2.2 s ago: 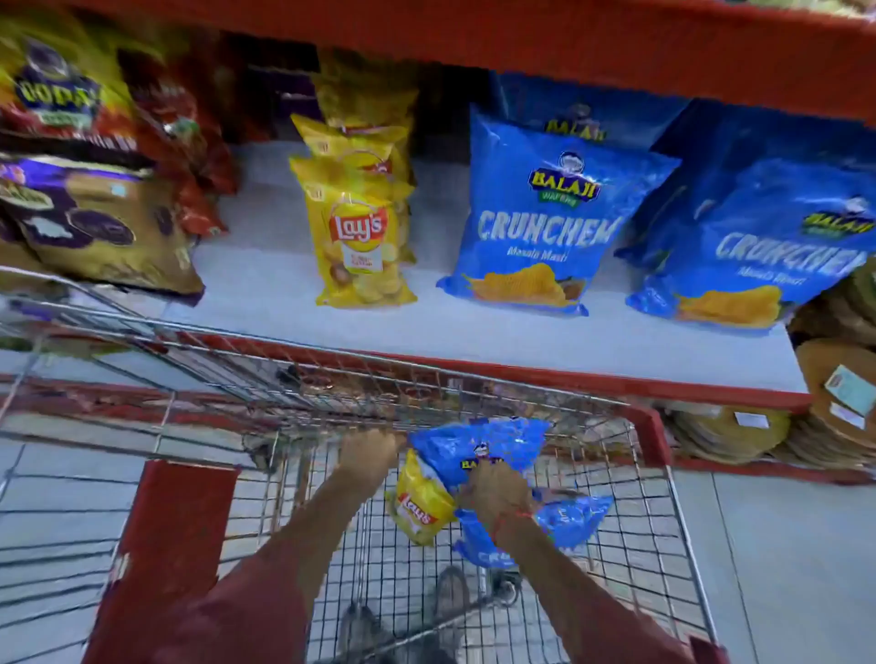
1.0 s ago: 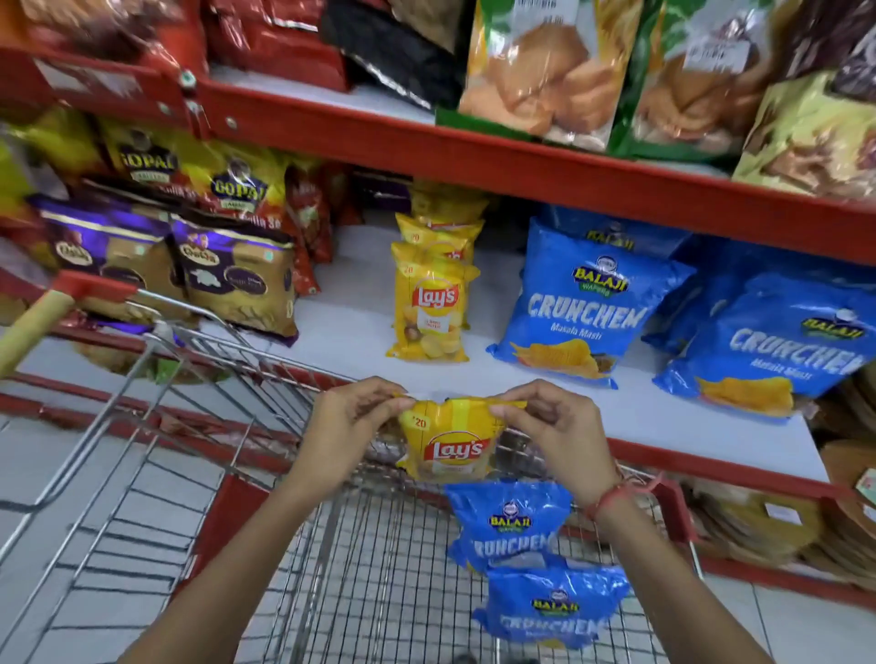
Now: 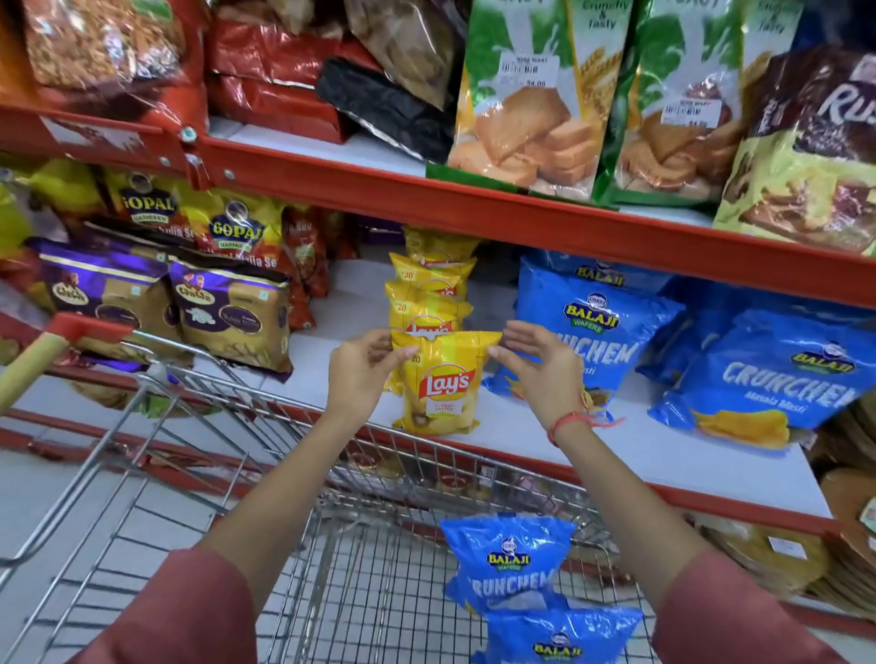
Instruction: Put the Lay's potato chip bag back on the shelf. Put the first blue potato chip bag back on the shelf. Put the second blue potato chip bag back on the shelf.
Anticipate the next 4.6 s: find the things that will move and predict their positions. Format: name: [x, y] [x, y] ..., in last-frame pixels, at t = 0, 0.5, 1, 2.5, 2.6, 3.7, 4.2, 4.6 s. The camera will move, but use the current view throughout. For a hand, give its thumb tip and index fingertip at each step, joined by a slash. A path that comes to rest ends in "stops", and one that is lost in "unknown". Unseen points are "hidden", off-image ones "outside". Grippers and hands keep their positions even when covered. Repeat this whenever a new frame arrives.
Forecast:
blue Balaji Crunchem chip bag: [508, 563] [508, 563] [507, 565] [687, 421] [662, 415] [635, 405] stops
blue Balaji Crunchem chip bag: [558, 639] [558, 639] [558, 639] [558, 639] [558, 639] [553, 597] [581, 574] [671, 540]
left hand: [415, 349]/[405, 338] [451, 520]/[445, 512] [458, 540]/[453, 533] [607, 350]/[589, 353] [590, 346]/[574, 349] [494, 564]/[488, 558] [512, 555]/[507, 562] [544, 466]/[546, 479]
right hand: [490, 350]/[505, 329] [575, 537]/[580, 533] [567, 550]/[571, 546] [820, 351]/[835, 372] [776, 356]/[790, 373] [596, 568]/[602, 568] [633, 570]/[640, 576] [759, 504]/[750, 511]

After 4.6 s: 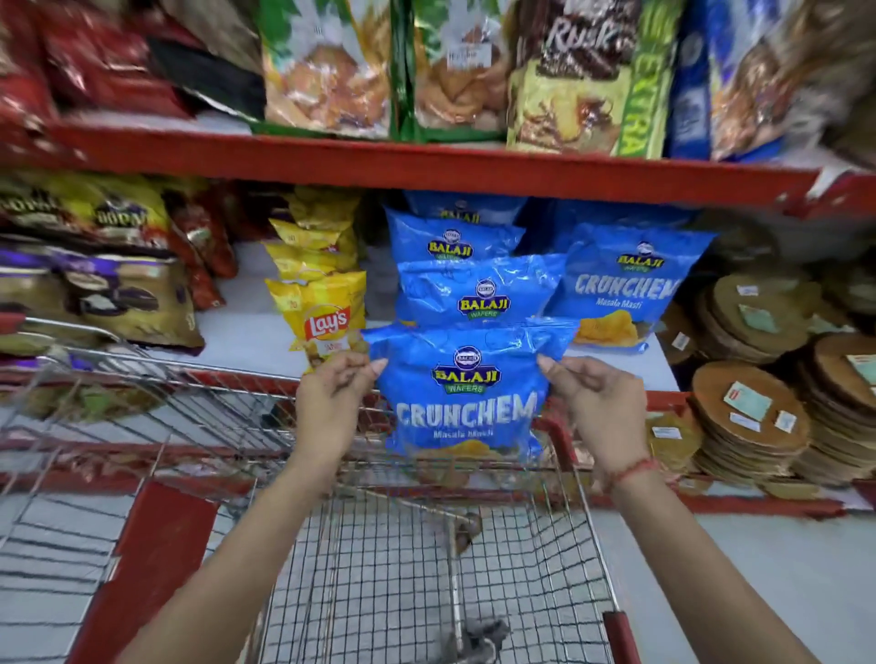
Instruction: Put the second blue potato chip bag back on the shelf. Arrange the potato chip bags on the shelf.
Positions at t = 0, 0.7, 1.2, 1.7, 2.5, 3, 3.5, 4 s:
yellow Lay's chip bag: [328, 319] [328, 319] [328, 319] [328, 319] [326, 328] [307, 324] stops
blue Balaji Crunchem chip bag: [480, 294] [480, 294] [480, 294] [480, 294] [480, 294] [480, 294] [470, 318] [447, 318]
blue Balaji Crunchem chip bag: [467, 390] [641, 326] [660, 326] stops
left hand: [383, 361]/[378, 367] [562, 293]/[564, 299] [607, 308]/[604, 312] [563, 332]/[560, 333] [267, 334]/[302, 328] [240, 327]/[281, 336] [398, 293]/[388, 278] [373, 271]/[375, 273]
right hand: [541, 358]/[545, 369] [720, 292]/[724, 301] [720, 290]/[725, 300] [652, 315]/[653, 312] [357, 333]/[360, 337] [328, 349]/[334, 341] [534, 275]/[554, 266] [516, 272]/[529, 277]

